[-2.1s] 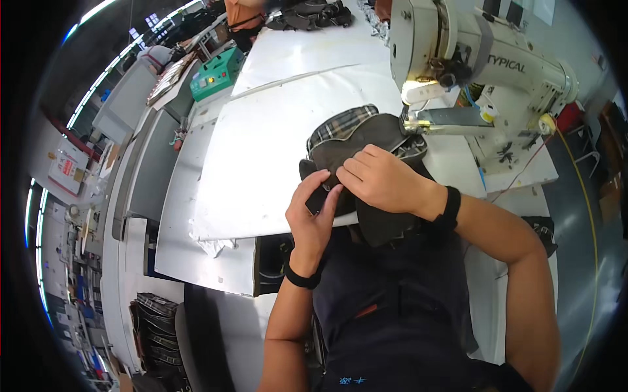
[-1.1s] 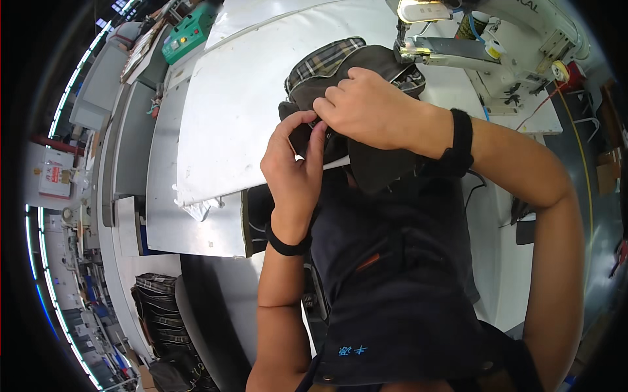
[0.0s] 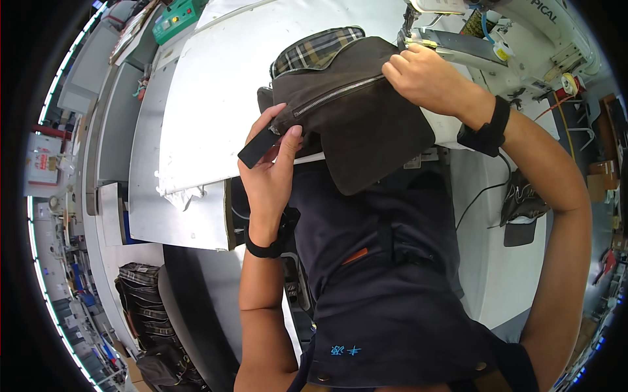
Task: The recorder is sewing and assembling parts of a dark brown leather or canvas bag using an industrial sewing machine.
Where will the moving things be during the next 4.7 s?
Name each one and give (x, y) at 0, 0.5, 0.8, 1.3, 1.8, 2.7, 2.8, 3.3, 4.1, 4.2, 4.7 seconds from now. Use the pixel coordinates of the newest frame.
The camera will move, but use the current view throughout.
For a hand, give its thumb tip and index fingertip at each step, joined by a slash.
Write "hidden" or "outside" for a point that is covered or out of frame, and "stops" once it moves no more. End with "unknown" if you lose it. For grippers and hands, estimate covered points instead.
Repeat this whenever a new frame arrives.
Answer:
dark brown zippered bag with plaid lining: (345, 103) (359, 98) (354, 106) (337, 115) (328, 115) (332, 120) (332, 120) (323, 128) (202, 21) outside outside
left hand: (299, 128)/(283, 107) (306, 125)/(297, 102) (284, 129)/(272, 109) (287, 105)/(293, 84) (278, 90)/(281, 78) (269, 138)/(268, 126) (266, 135)/(266, 127) (257, 149)/(252, 137) outside unknown
right hand: (402, 78)/(402, 77) (324, 123)/(333, 113) (342, 106)/(339, 95) (380, 94)/(369, 77) (371, 78)/(369, 75) (392, 123)/(386, 115) (392, 122)/(387, 117) (397, 123)/(394, 118) (415, 120)/(422, 106) stops

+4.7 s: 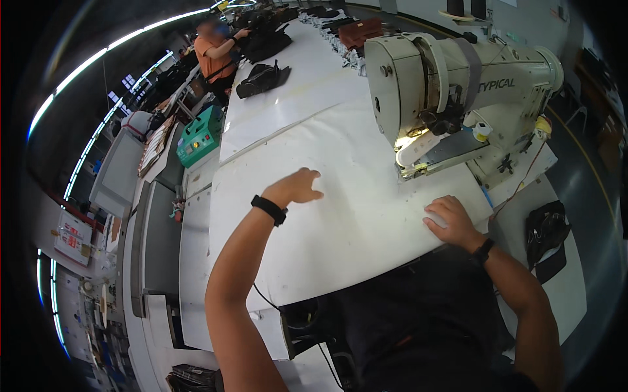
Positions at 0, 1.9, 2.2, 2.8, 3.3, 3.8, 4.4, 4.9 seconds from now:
dark brown zippered bag with plaid lining: (548, 237) (548, 237) (546, 234) (543, 236) (575, 245) (333, 306) (328, 268) (287, 238)
left hand: (320, 193)/(318, 171) (311, 268)/(306, 262) (304, 264)/(300, 263) (310, 265)/(305, 264) (313, 263)/(309, 261) (233, 290)/(249, 272) (270, 272)/(270, 267) (271, 299)/(238, 290)
right hand: (428, 221)/(430, 211) (542, 233)/(553, 219) (540, 244)/(549, 241) (541, 220)/(540, 224) (601, 208)/(597, 209) (353, 274)/(347, 253) (376, 231)/(374, 226) (337, 185)/(346, 154)

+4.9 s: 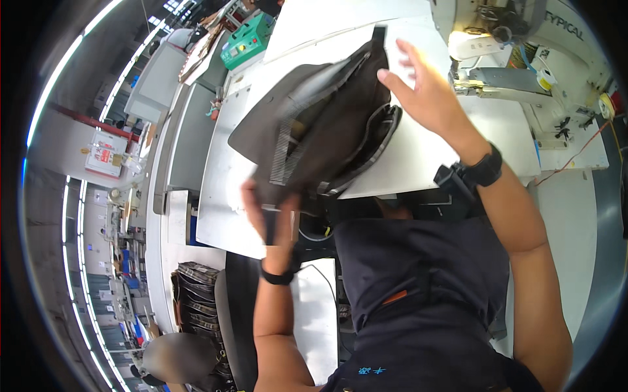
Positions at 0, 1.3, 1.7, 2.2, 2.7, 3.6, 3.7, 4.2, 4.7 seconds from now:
dark brown zippered bag with plaid lining: (319, 127) (434, 182) (447, 195) (455, 207) (399, 160) (478, 183) (463, 173) (372, 142) (373, 132)
left hand: (286, 191)/(254, 175) (364, 87)/(381, 100) (368, 121)/(397, 126) (402, 151)/(395, 164) (360, 122)/(353, 120) (356, 166)/(363, 144) (338, 162)/(346, 145) (283, 131)/(283, 124) (283, 127)/(304, 147)
right hand: (382, 76)/(397, 51) (455, 187)/(438, 154) (443, 212)/(446, 186) (429, 205)/(419, 179) (425, 174)/(402, 128) (469, 193)/(446, 169) (444, 160)/(412, 153) (299, 102)/(302, 113) (312, 96)/(320, 104)

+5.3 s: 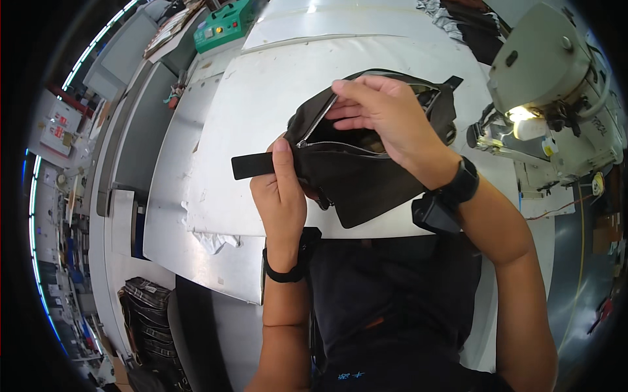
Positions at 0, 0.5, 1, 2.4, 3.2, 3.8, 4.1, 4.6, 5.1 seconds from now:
dark brown zippered bag with plaid lining: (371, 147) (363, 147) (377, 168) (401, 194) (394, 189) (401, 186) (396, 185) (398, 182) (398, 173)
left hand: (279, 143)/(303, 147) (262, 141)/(300, 137) (300, 173)/(299, 139) (314, 169)/(330, 204) (329, 169)/(332, 169) (338, 168)/(333, 157) (329, 163)/(333, 158) (317, 172)/(328, 167) (308, 172)/(315, 173)
right hand: (338, 84)/(330, 96) (302, 121)/(310, 143) (328, 153)/(327, 164) (370, 157)/(359, 169) (352, 155)/(354, 163) (342, 146)/(349, 156) (344, 149)/(347, 160) (347, 148)/(345, 167) (342, 149)/(347, 171)

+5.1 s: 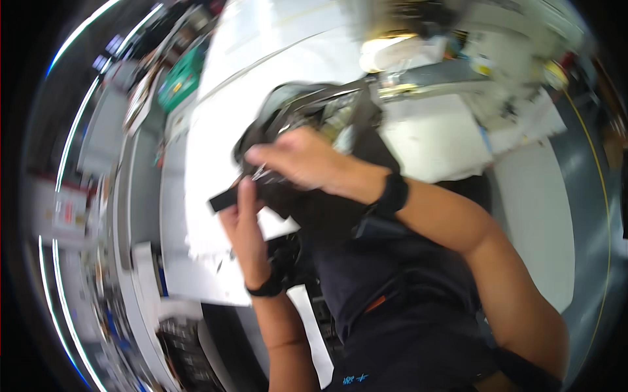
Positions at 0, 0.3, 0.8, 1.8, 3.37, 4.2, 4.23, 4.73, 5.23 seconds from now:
dark brown zippered bag with plaid lining: (319, 157) (320, 154) (310, 153) (317, 169) (325, 145) (388, 139) (390, 139) (404, 138) (413, 139)
left hand: (244, 181)/(255, 180) (224, 178)/(245, 180) (220, 176)/(234, 175) (230, 168)/(255, 171) (236, 124)/(246, 137) (341, 80)/(343, 76) (343, 79)/(346, 76) (345, 78)/(348, 75) (341, 81)/(349, 73)
right hand: (254, 156)/(271, 171) (286, 179)/(289, 159) (262, 182)/(260, 172) (262, 182)/(261, 171) (258, 142)/(271, 152) (361, 114)/(369, 123) (367, 114)/(374, 123) (383, 102)/(386, 114) (395, 104)/(401, 115)

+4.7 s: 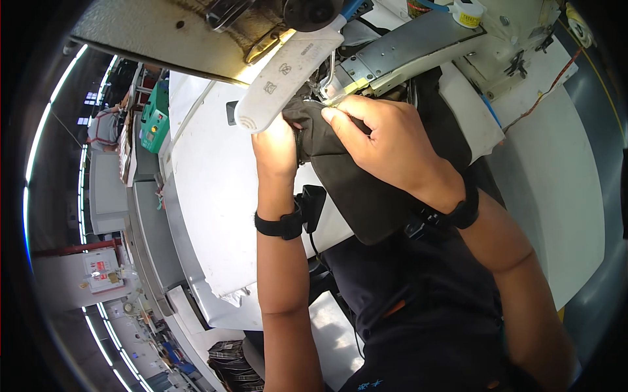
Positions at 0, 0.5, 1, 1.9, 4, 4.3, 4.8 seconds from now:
dark brown zippered bag with plaid lining: (378, 147) (390, 148) (396, 145) (397, 136) (406, 141) stops
left hand: (280, 93)/(288, 81) (275, 100)/(286, 80) (293, 88)/(303, 65) (308, 103)/(307, 90) (324, 108)/(309, 90) stops
right hand: (333, 114)/(345, 124) (348, 113)/(364, 122) (359, 97)/(371, 111) (341, 68)/(340, 66) (334, 67)/(336, 65) (337, 67)/(341, 63) (334, 66)/(342, 63)

